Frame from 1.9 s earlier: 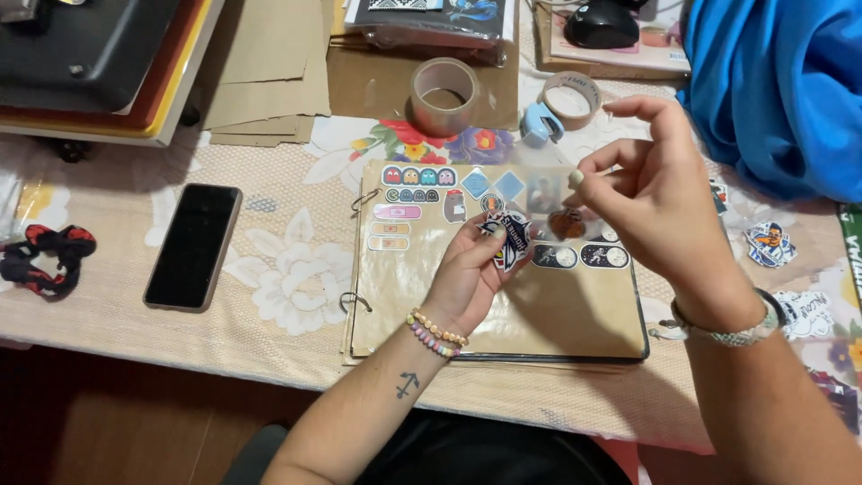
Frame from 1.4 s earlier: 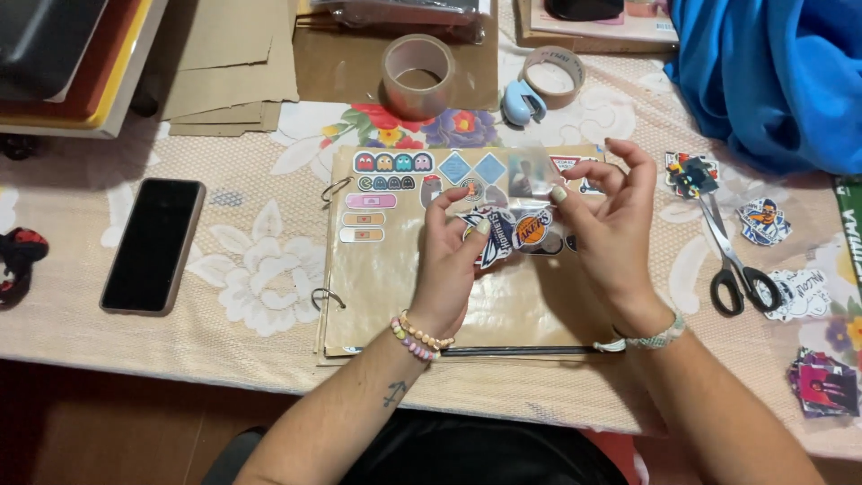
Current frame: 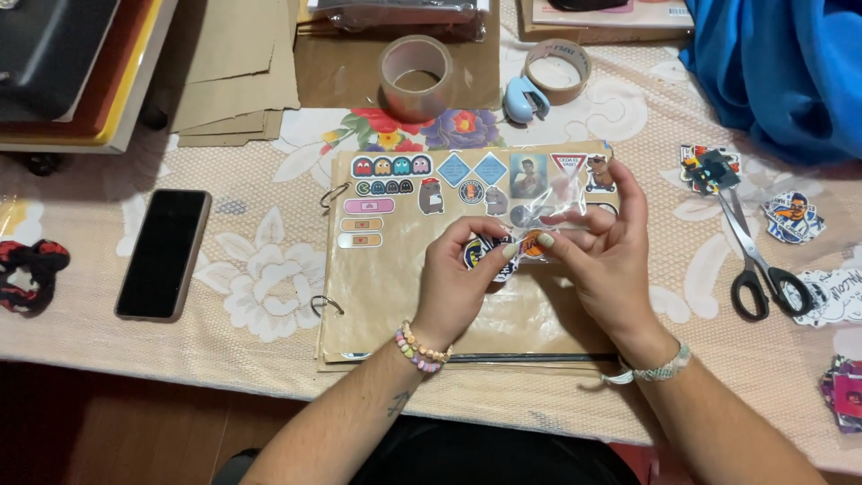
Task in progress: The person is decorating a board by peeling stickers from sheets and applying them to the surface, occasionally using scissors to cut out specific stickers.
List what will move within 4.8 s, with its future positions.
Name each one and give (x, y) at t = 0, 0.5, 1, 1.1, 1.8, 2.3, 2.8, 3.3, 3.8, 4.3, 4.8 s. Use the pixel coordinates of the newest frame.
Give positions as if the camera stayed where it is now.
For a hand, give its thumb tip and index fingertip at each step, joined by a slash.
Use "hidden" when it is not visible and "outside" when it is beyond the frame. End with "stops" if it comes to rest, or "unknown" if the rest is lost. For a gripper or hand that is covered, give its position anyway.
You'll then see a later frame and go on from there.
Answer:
small clear plastic bag: (550, 213) (543, 207) (538, 207) (537, 210) (511, 213) (524, 215) hidden hidden hidden hidden hidden
sticker bunch with Hornets logo on top: (490, 256) (489, 256) (491, 258) (488, 257) (503, 278) (500, 276) (489, 281) (479, 294) (517, 309) (505, 296) (505, 296)
orange Lakers sticker: (533, 244) (537, 244) (531, 245) (530, 247) (515, 244) (513, 233) (507, 242) (515, 255) (617, 287) (603, 284) (603, 284)
round blue Warriors sticker: hidden hidden hidden hidden hidden hidden hidden (507, 259) (549, 303) (531, 300) (520, 301)
left hand: (511, 245)/(504, 233) (504, 237)/(497, 233) (506, 242)/(506, 227) (497, 238)/(499, 218) (521, 254)/(513, 250) (514, 241)/(513, 244) (506, 252)/(504, 248) (498, 263)/(500, 271) (534, 299)/(537, 302) (520, 322)/(521, 316) (504, 316)/(512, 311)
right hand: (545, 240)/(617, 167) (547, 235)/(615, 160) (543, 238)/(600, 165) (543, 239)/(597, 165) (521, 247)/(571, 153) (555, 227)/(595, 152) (704, 227)/(782, 170) (514, 263)/(526, 216) (612, 293)/(632, 234) (541, 357)/(561, 320) (539, 305)/(527, 299)

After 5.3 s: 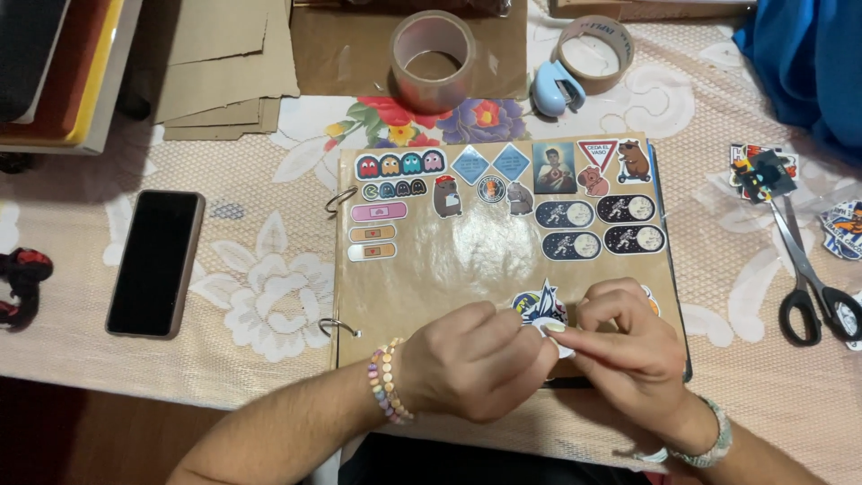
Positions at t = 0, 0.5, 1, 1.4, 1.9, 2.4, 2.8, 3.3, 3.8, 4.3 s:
round blue Warriors sticker: (554, 337) (480, 275) (406, 245) (381, 287) (385, 288) (396, 249) (396, 270) (472, 124) (386, 284) (368, 280)
left hand: (542, 359)/(543, 345) (443, 279)/(448, 269) (387, 254)/(389, 250) (370, 288)/(372, 292) (385, 286)/(385, 287) (385, 239)/(385, 239) (393, 272)/(390, 270) (347, 216)/(333, 224) (334, 230)/(337, 201) (340, 260)/(325, 268)
right hand: (568, 344)/(554, 331) (499, 275)/(495, 259) (427, 242)/(434, 207) (399, 277)/(398, 271) (415, 291)/(421, 294) (404, 283)/(400, 284) (421, 257)/(420, 247) (499, 134)/(496, 135) (407, 280)/(406, 291) (380, 276)/(393, 280)

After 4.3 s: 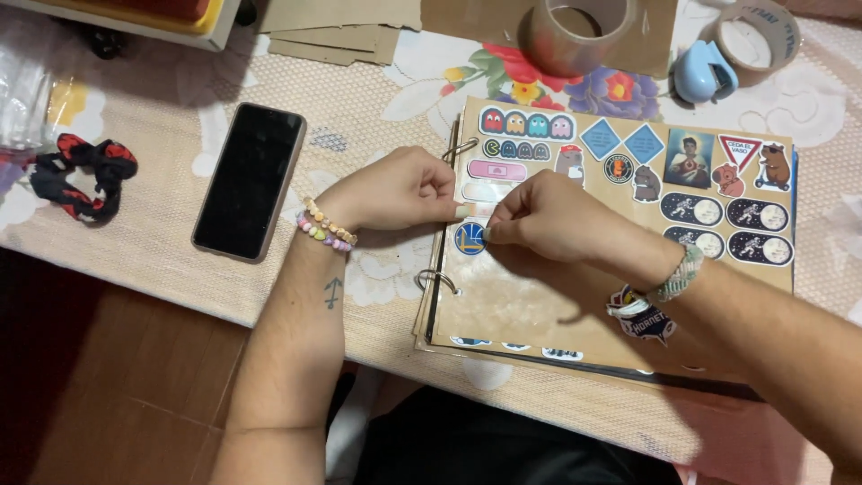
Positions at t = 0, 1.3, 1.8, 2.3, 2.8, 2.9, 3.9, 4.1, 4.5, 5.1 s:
black-handled scissors: outside outside outside hidden hidden hidden outside outside (830, 386) (805, 349)
strip of clear tape: hidden (647, 48) (642, 26) (672, 120) outside (855, 121) (839, 202) outside outside outside
left hand: (454, 212)/(439, 217) (454, 233)/(428, 233) (459, 227)/(440, 228) (627, 88)/(630, 79) (847, 127)/(834, 122) (837, 124)/(828, 118) (827, 189)/(821, 188) outside/(819, 200) outside/(825, 203) (850, 214)/(817, 220)
right hand: (486, 237)/(494, 243) (659, 55)/(638, 78) (656, 31)/(665, 34) (712, 141)/(697, 155) outside outside/(860, 148) outside outside (738, 421)/(749, 371) (711, 377)/(746, 354)

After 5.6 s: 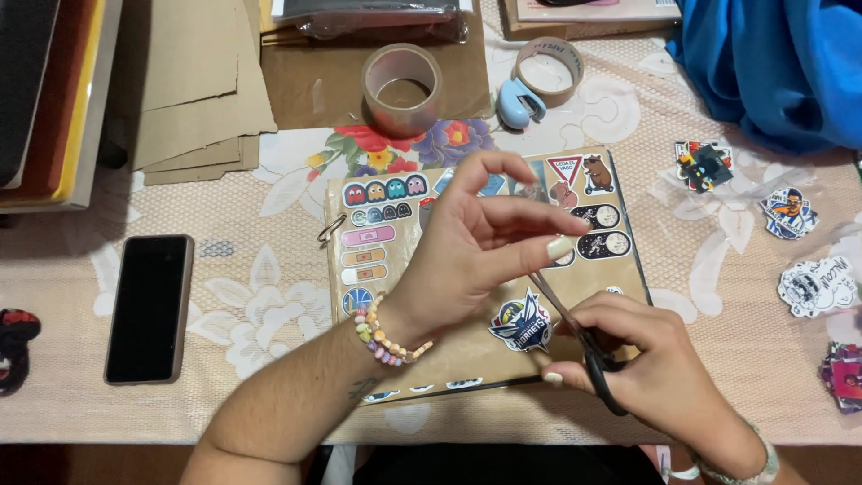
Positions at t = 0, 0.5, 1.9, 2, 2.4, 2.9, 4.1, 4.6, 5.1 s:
black-handled scissors: (579, 333) (620, 330) (689, 244) stops
strip of clear tape: (564, 238) (572, 261) (542, 317) (535, 309) (541, 323) (540, 278) (555, 278) (529, 276) (531, 278)
short cut piece of clear tape: (537, 182) (565, 137) hidden hidden hidden hidden hidden (414, 98) (443, 56)
left hand: (557, 249)/(530, 191) (575, 275)/(555, 145) (559, 412)/(561, 406) (556, 422)/(574, 434) (512, 461)/(501, 386) outside/(505, 335) (519, 290)/outside (508, 273)/(423, 153) (511, 278)/(425, 92)
right hand: (545, 373)/(554, 336) (599, 356)/(622, 323) (598, 358)/(578, 329) (616, 362)/(564, 326) (654, 320)/(572, 310) (561, 283)/(566, 286) (567, 274)/(572, 280) (537, 283)/(554, 269) (577, 286)/(561, 274)

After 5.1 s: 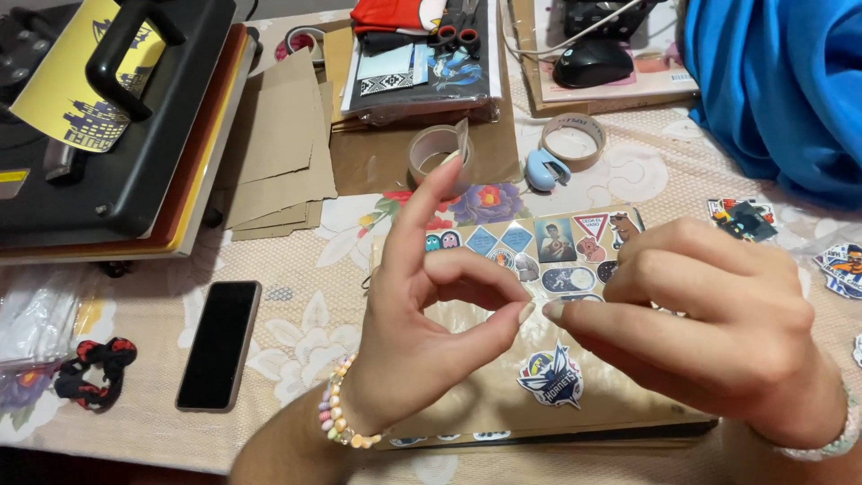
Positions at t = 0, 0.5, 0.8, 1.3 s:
strip of clear tape: (537, 309) (544, 316) (554, 320) (559, 322)
short cut piece of clear tape: (462, 139) (491, 159) (472, 162) (473, 258)
left hand: (523, 311)/(450, 163) (535, 326)/(484, 173) (531, 322)/(454, 191) (539, 344)/(464, 291)
right hand: (576, 314)/(564, 306) (615, 334)/(575, 314) (579, 335)/(586, 310) (564, 332)/(583, 309)

